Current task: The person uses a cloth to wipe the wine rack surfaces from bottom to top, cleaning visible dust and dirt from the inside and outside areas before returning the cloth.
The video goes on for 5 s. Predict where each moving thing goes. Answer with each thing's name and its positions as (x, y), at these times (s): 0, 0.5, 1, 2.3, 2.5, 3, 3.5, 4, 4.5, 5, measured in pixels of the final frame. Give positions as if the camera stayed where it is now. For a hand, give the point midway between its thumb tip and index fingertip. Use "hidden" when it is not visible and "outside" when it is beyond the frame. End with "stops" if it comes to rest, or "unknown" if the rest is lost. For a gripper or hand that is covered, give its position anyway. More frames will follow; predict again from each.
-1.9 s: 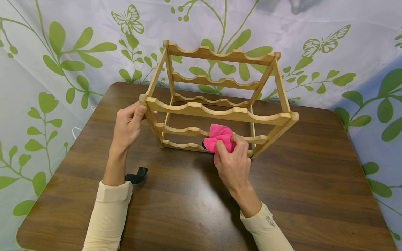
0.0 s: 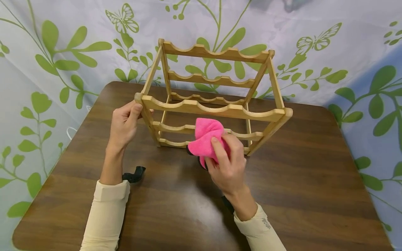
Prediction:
pink cloth with black trim: (207, 139) (146, 121) (153, 118) (182, 124) (188, 124) (200, 126) (213, 127) (224, 128) (235, 129) (249, 132)
right hand: (212, 144) (151, 124) (153, 121) (184, 128) (190, 129) (202, 129) (215, 129) (225, 129) (238, 130) (252, 131)

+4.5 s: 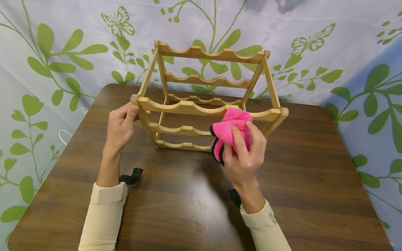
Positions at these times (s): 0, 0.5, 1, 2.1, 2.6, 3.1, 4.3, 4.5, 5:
pink cloth with black trim: (232, 130) (246, 132) (256, 133) (258, 128) (250, 124) (251, 125) (273, 140) (282, 141) (298, 126)
left hand: (144, 106) (144, 106) (144, 106) (186, 106) (232, 108) (231, 110) (237, 109) stops
right hand: (234, 131) (249, 131) (260, 132) (265, 129) (252, 121) (251, 125) (279, 139) (289, 140) (316, 122)

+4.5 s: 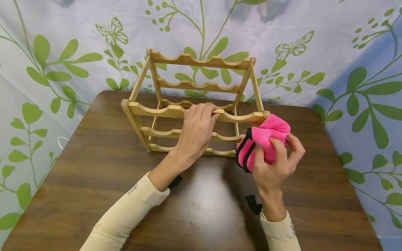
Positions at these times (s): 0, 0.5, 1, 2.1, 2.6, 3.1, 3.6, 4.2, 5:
pink cloth with black trim: (264, 139) (277, 125) (260, 127) (253, 141) (248, 149) (245, 156) (267, 150) (278, 122) (250, 129)
wooden wine rack: (195, 105) (195, 105) (195, 105) (193, 106) (193, 106) (193, 106) (192, 107) (191, 108) (188, 110)
left hand: (221, 112) (222, 113) (223, 113) (219, 115) (218, 115) (219, 115) (217, 116) (213, 119) (203, 123)
right hand: (271, 138) (292, 121) (269, 116) (262, 134) (259, 140) (255, 146) (277, 142) (291, 113) (257, 122)

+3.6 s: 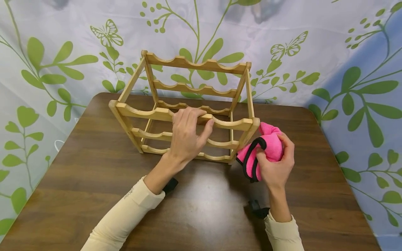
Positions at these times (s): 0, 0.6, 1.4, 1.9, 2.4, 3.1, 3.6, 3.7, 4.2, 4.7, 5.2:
pink cloth with black trim: (262, 150) (272, 122) (245, 129) (246, 130) (243, 131) (238, 132) (238, 129) (238, 129) (239, 126) (240, 123) (242, 122)
wooden wine rack: (187, 108) (186, 109) (183, 111) (183, 111) (183, 112) (181, 113) (181, 114) stops
left hand: (212, 117) (208, 119) (198, 124) (198, 124) (194, 125) (189, 124) (187, 125) (187, 125) (184, 126) (178, 126) (174, 125)
right hand: (272, 142) (285, 113) (251, 123) (250, 122) (246, 124) (241, 124) (240, 121) (240, 120) (241, 118) (244, 115) (247, 113)

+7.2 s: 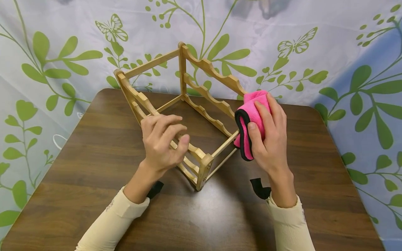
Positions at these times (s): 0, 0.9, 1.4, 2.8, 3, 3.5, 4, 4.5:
pink cloth with black trim: (252, 121) (231, 144) (230, 143) (245, 135) stops
left hand: (187, 132) (212, 156) (211, 158) (197, 159) (193, 159) (190, 160) (185, 160) (200, 159)
right hand: (256, 113) (232, 147) (226, 147) (244, 127) (246, 127) (247, 130) (246, 132) (246, 135)

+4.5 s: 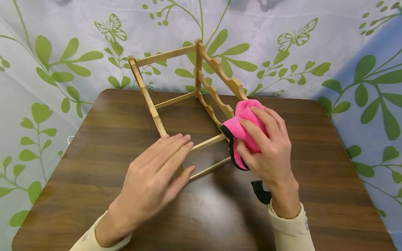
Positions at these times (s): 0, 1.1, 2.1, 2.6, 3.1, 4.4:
pink cloth with black trim: (244, 131) (261, 131) (246, 144) (241, 158) (237, 159) (233, 162)
wooden wine rack: (192, 112) (193, 108) (190, 110) (188, 121) (186, 117) (174, 107)
left hand: (197, 155) (228, 135) (217, 137) (211, 146) (207, 142) (178, 129)
right hand: (245, 130) (274, 112) (255, 130) (248, 145) (245, 146) (235, 151)

